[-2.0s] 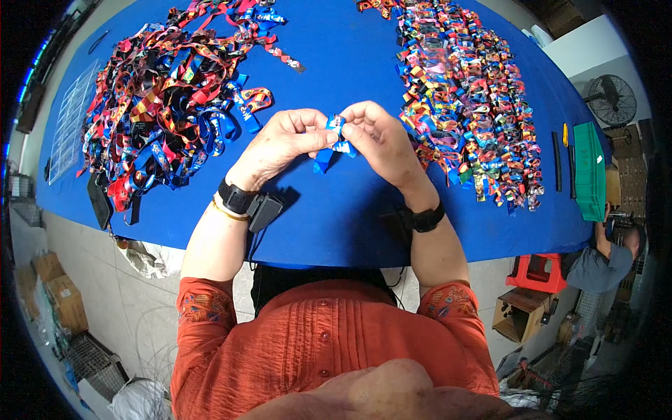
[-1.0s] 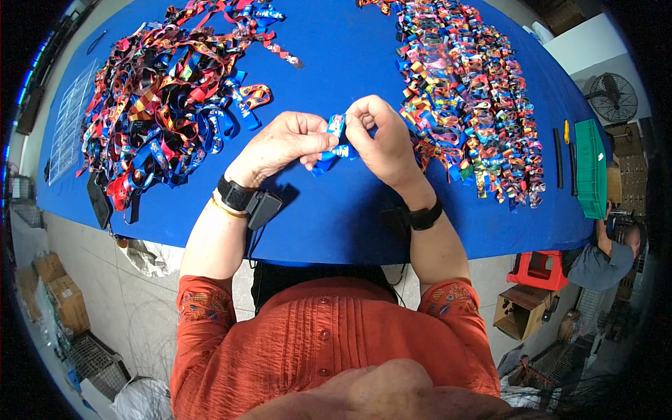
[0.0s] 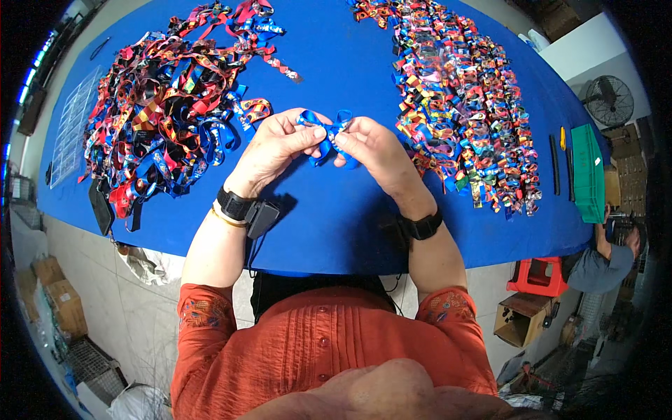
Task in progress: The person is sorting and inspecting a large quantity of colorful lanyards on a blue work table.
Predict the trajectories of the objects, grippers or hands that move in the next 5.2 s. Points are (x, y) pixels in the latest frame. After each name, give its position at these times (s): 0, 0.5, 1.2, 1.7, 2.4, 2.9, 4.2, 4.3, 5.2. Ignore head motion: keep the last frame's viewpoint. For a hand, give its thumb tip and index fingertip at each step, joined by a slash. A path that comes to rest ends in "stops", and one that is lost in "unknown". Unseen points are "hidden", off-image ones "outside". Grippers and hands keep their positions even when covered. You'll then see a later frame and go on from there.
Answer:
blue printed lanyard: (330, 133) (332, 133) (333, 138) (334, 143) (339, 162) (341, 162) (338, 144) (339, 142) (339, 139)
left hand: (320, 130)/(328, 124) (323, 124)/(332, 121) (325, 126)/(328, 136) (331, 143)/(327, 144) (344, 169)/(338, 167) (342, 153)/(340, 161) (332, 140)/(329, 140) stops
right hand: (336, 137)/(336, 140) (342, 131)/(338, 129) (345, 132)/(341, 128) (352, 130)/(348, 126) (344, 136)/(342, 134) (347, 132)/(346, 132) (347, 127)/(347, 125) (346, 126)/(346, 124) (347, 124)/(349, 130)

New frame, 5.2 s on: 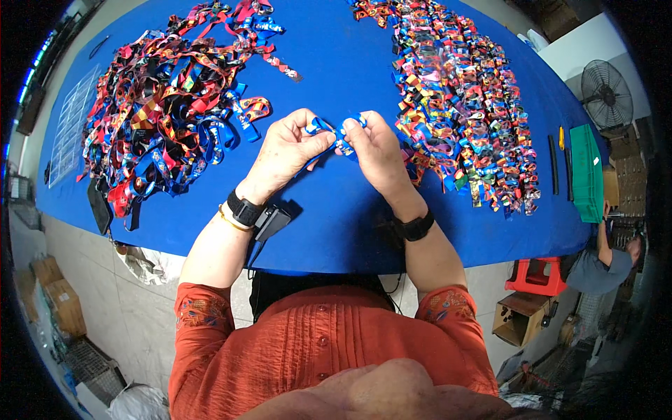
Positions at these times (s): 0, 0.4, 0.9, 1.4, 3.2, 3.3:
blue printed lanyard: (338, 138) (334, 134) (330, 129) (336, 130) (341, 162) (342, 162)
left hand: (332, 136)/(324, 135) (328, 131)/(319, 132) (316, 116)/(312, 120) (327, 127)/(332, 119) (344, 162)/(350, 155) (345, 163)/(351, 154)
right hand: (346, 123)/(348, 129) (338, 134)/(341, 132) (341, 128)/(348, 131) (339, 130)/(341, 126) (338, 142)/(339, 136) (340, 141)/(340, 135)

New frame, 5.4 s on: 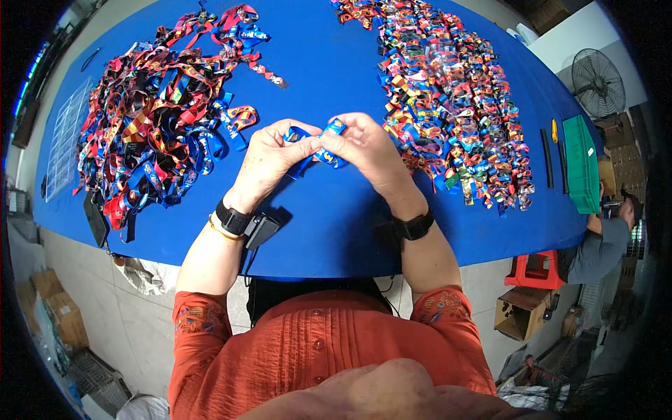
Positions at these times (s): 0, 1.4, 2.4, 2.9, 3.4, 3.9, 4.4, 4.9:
left hand: (317, 141)/(317, 134) (313, 132)/(311, 135) (318, 135)/(321, 138) (322, 146)/(322, 146) (314, 134)/(311, 134) (309, 128)/(306, 134) (307, 127)/(308, 132) (312, 132)/(305, 137)
right hand: (325, 138)/(331, 124) (321, 149)/(331, 129) (337, 131)/(330, 122) (343, 128)/(332, 120) (322, 141)/(323, 136) (324, 136)/(326, 134) (325, 137)/(323, 141) (334, 125)/(332, 128)

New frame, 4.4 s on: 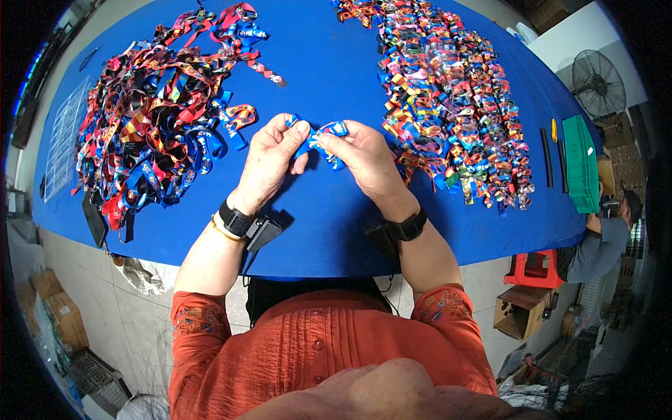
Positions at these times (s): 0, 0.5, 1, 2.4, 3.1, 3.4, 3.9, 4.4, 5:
blue printed lanyard: (315, 139) (319, 136) (323, 138) (322, 134) (323, 139) (323, 136) (328, 133) (324, 135) (319, 139)
left hand: (305, 126)/(307, 131) (310, 131)/(303, 136) (314, 133)/(310, 139) (303, 128)/(310, 112) (306, 130)/(310, 121) (303, 124)/(309, 122) (300, 122)/(319, 121) (293, 121)/(316, 122) (287, 122)/(319, 135)
right hand: (324, 137)/(322, 140) (333, 124)/(330, 127) (340, 124)/(334, 108) (341, 121)/(330, 115) (341, 122)/(326, 122) (344, 123)/(329, 120) (360, 118)/(332, 119) (356, 118)/(327, 119) (351, 120)/(321, 121)

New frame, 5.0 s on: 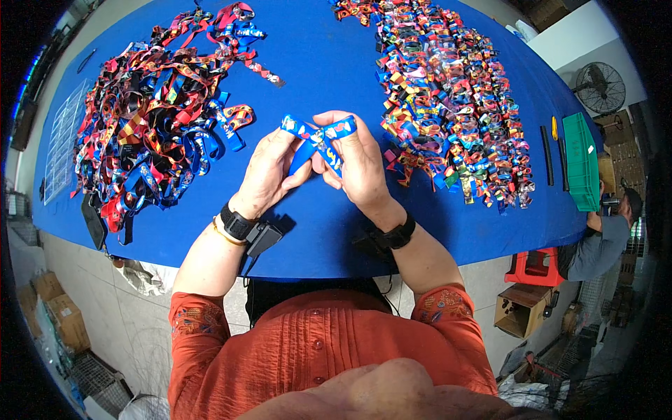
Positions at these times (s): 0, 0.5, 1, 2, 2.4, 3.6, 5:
blue printed lanyard: (317, 139) (316, 139) (318, 135) (317, 129) (319, 134) (345, 98) (344, 19)
left hand: (284, 122)/(317, 135) (284, 123)/(310, 149) (280, 122)/(309, 141) (312, 134)/(313, 133) (318, 145)/(317, 138) (310, 123)/(320, 122) (316, 136)/(321, 138)
right hand: (349, 120)/(319, 120) (349, 122)/(316, 120) (346, 120)/(319, 121) (324, 131)/(326, 129) (327, 130)/(326, 130) (362, 88)/(363, 88) (349, 17)/(355, 17)

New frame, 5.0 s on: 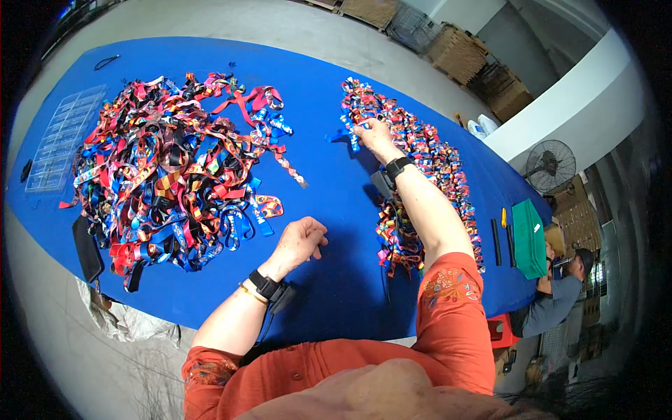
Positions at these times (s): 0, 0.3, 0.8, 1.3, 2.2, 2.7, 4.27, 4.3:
left hand: (322, 232)/(324, 234) (319, 234)/(322, 235) (319, 236)/(323, 237) (317, 237)/(321, 239) (317, 236)/(320, 239) (318, 234)/(321, 236) (306, 251)/(304, 253) (303, 256)/(300, 259)
right hand: (353, 128)/(356, 129) (361, 131)/(366, 128) (366, 129)/(368, 126) (369, 127)/(369, 124) (368, 125)/(374, 124) (384, 122)/(387, 122) (447, 287)/(451, 284) (446, 287)/(450, 284)

